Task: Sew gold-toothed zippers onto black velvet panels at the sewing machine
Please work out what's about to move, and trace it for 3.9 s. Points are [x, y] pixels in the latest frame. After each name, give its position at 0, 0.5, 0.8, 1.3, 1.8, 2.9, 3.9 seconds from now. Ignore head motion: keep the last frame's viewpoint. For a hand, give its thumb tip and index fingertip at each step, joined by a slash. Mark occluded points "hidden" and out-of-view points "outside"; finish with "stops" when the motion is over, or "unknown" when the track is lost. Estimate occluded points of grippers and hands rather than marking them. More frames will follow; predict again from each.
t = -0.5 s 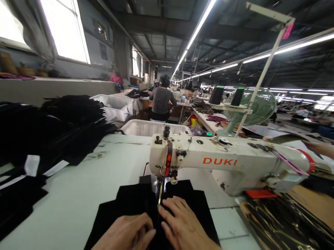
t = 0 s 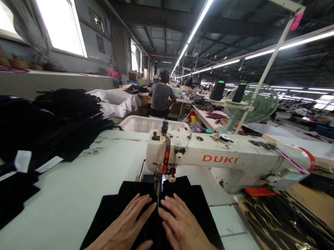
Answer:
black velvet panel with gold zipper: [155, 222] [156, 221] [156, 219] [156, 209] [156, 202] [156, 199] [155, 228]
left hand: [142, 235]/[154, 206] [137, 231]/[156, 202] [140, 227]/[158, 200] [143, 214]/[159, 191] [141, 213]/[159, 191] [144, 206]/[160, 185] outside/[148, 241]
right hand: [164, 222]/[156, 210] [165, 222]/[156, 209] [167, 221]/[157, 204] [168, 208]/[157, 193] [165, 205]/[157, 192] [167, 194]/[158, 185] outside/[155, 249]

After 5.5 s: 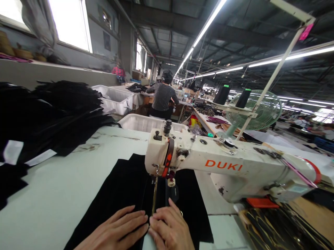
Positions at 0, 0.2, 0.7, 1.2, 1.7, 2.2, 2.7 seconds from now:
black velvet panel with gold zipper: [150, 203] [151, 194] [151, 178] [152, 177] [151, 174] stops
left hand: [119, 245]/[151, 228] [119, 232]/[151, 217] [139, 202]/[157, 194] [139, 200]/[157, 191] [141, 201]/[157, 192] [137, 201]/[157, 192] [138, 195]/[157, 187]
right hand: [153, 223]/[150, 224] [153, 209]/[150, 214] [158, 193]/[152, 191] [160, 189]/[161, 183] [163, 178]/[161, 174] [160, 195]/[152, 187] [159, 192]/[153, 184]

